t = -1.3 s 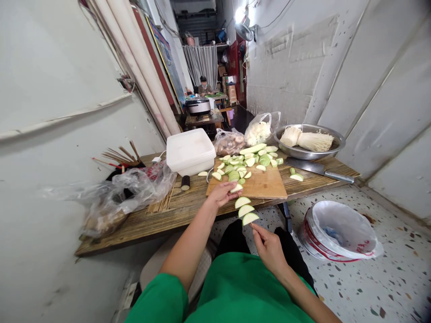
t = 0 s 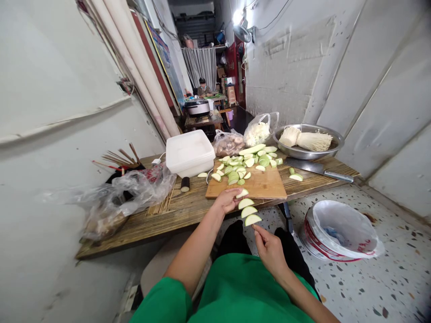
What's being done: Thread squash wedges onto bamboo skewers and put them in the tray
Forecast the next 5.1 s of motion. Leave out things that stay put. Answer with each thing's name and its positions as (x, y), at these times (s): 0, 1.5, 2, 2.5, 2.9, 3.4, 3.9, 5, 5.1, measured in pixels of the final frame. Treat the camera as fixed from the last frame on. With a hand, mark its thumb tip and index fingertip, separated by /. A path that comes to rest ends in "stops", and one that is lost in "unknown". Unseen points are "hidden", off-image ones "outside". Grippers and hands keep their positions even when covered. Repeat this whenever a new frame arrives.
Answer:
bamboo skewer with squash wedges: (249, 212) (249, 212) (249, 212) (251, 206) (248, 205) (243, 204) (227, 194) (181, 150) (181, 151)
squash wedge: (242, 193) (245, 195) (245, 196) (245, 190) (243, 189) (236, 186) (217, 180) (180, 148) (180, 148)
left hand: (242, 190)/(243, 189) (245, 193)/(246, 191) (246, 194)/(246, 193) (238, 183)/(246, 185) (237, 188)/(243, 189) (231, 186)/(236, 184) (212, 185)/(213, 175) (196, 206)/(195, 192) (197, 207)/(196, 192)
right hand: (257, 233)/(250, 226) (256, 232)/(249, 226) (257, 232)/(249, 226) (257, 227)/(252, 220) (255, 226)/(250, 218) (247, 221)/(244, 215) (236, 215)/(233, 211) (181, 153)/(184, 151) (180, 155)/(183, 153)

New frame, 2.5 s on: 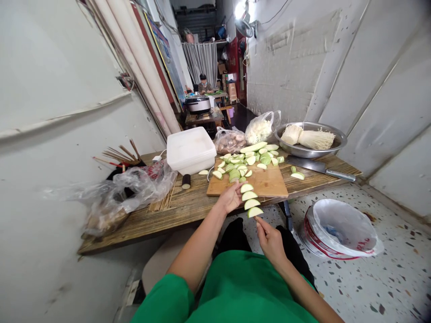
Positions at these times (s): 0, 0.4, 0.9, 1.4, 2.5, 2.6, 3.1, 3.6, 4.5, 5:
bamboo skewer with squash wedges: (252, 205) (250, 203) (245, 202) (228, 192) (182, 147) (182, 148) stops
squash wedge: (246, 188) (244, 187) (237, 184) (219, 178) (180, 145) stops
left hand: (239, 181)/(248, 183) (238, 186)/(245, 188) (233, 184)/(237, 182) (214, 182)/(215, 173) (197, 204)/(196, 189) (198, 205)/(197, 190) (196, 198)/(197, 190) (205, 193)/(205, 186) (220, 174)/(223, 168) unknown
right hand: (258, 225)/(253, 218) (256, 224)/(252, 216) (249, 219)/(245, 213) (238, 213)/(235, 209) (182, 151)/(185, 148) (181, 152)/(184, 150) (216, 141)/(219, 147) (316, 182)/(315, 182) (237, 184)/(234, 184) (165, 199)/(170, 197)

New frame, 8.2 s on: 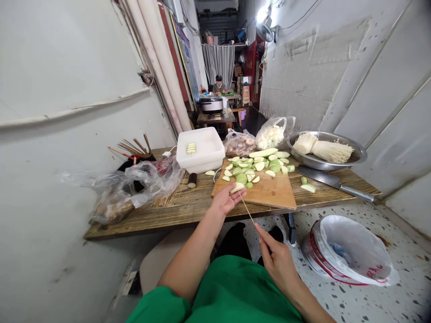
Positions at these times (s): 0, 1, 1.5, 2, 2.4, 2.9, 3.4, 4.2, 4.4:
bamboo skewer: (254, 223) (254, 225) (255, 226) (258, 235) (260, 247) (259, 251) (259, 252) (258, 250) (258, 249)
squash wedge: (238, 188) (239, 189) (241, 190) (244, 189) (248, 193) (250, 196) (251, 198) (252, 201) (253, 202)
left hand: (236, 185)/(237, 184) (237, 186)/(237, 186) (240, 187)/(241, 187) (242, 184)/(244, 186) (246, 187)/(247, 188) (249, 190)/(250, 192) (250, 192)/(251, 195) (251, 195)/(252, 198) (253, 196)/(254, 200)
right hand: (262, 241)/(255, 225) (262, 242)/(255, 226) (261, 241)/(254, 226) (255, 230)/(250, 219) (252, 219)/(248, 211) (253, 218)/(248, 211) (253, 218)/(247, 213) stops

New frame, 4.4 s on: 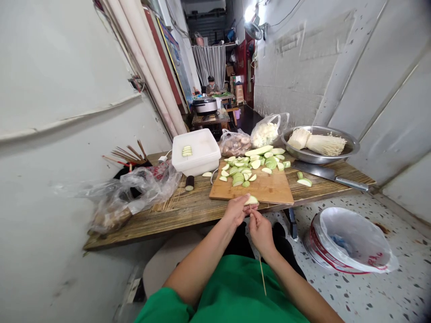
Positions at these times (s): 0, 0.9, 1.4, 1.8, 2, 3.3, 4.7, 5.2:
bamboo skewer: (258, 246) (259, 232) (263, 224) (264, 224) (263, 224) (255, 228) stops
squash wedge: (251, 200) (253, 200) (259, 206) (260, 207) (259, 207) (248, 211) stops
squash wedge: (223, 179) (223, 179) (223, 179) (223, 179) (223, 179) (235, 184) stops
left hand: (250, 194)/(251, 198) (249, 195)/(250, 197) (243, 186)/(240, 179) (241, 187)/(243, 180) (239, 185)/(239, 179) (233, 182)/(234, 181) stops
right hand: (252, 214)/(245, 213) (253, 216)/(247, 220) (260, 214)/(254, 218) (261, 214)/(255, 218) (260, 215)/(254, 218) (251, 219)/(244, 221) stops

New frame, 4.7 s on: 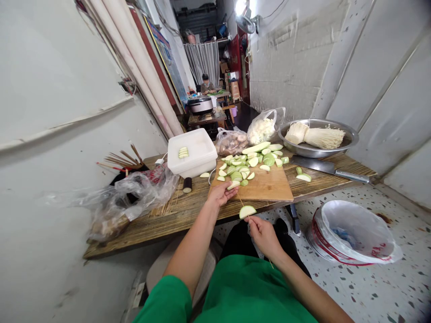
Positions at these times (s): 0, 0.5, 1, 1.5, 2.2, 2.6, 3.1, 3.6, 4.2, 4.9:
bamboo skewer: (255, 230) (255, 230) (256, 230) (255, 230) (254, 226) (252, 226) (251, 226) (252, 225) (254, 220) (259, 222)
squash wedge: (247, 212) (247, 212) (248, 212) (249, 211) (248, 208) (247, 208) (246, 207) (248, 205) (251, 201) (255, 206)
squash wedge: (234, 185) (234, 185) (235, 185) (239, 187) (239, 186) (240, 186) (241, 187) (245, 192) (249, 193) (253, 198)
left hand: (232, 182)/(232, 181) (232, 182)/(232, 181) (234, 183)/(233, 181) (239, 184)/(238, 183) (238, 180)/(239, 181) (238, 182)/(238, 182) (238, 183)/(239, 183) (242, 186)/(242, 187) (244, 184)/(247, 188) (238, 183)/(237, 180)
right hand: (250, 220)/(243, 221) (250, 220)/(243, 221) (251, 219)/(243, 221) (251, 218)/(244, 219) (251, 216)/(243, 215) (249, 217)/(241, 217) (248, 216)/(240, 218) (249, 214)/(242, 217) (253, 210)/(247, 213) (257, 213)/(251, 216)

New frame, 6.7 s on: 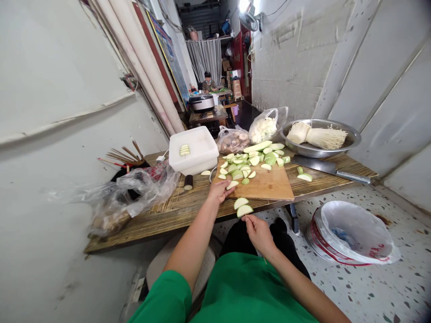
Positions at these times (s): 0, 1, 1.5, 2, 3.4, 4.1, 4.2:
squash wedge: (244, 211) (246, 210) (245, 207) (246, 208) (247, 206) (251, 207) (252, 206)
squash wedge: (241, 203) (242, 202) (241, 199) (243, 200) (244, 198) (250, 199) (250, 198)
squash wedge: (232, 185) (236, 187) (237, 184) (240, 186) (244, 190) (247, 191) (248, 190)
left hand: (231, 181)/(229, 180) (236, 182)/(234, 181) (235, 178)/(235, 179) (238, 181)/(238, 181) (243, 185)/(243, 187) (227, 179)/(228, 176) (223, 178)/(223, 172)

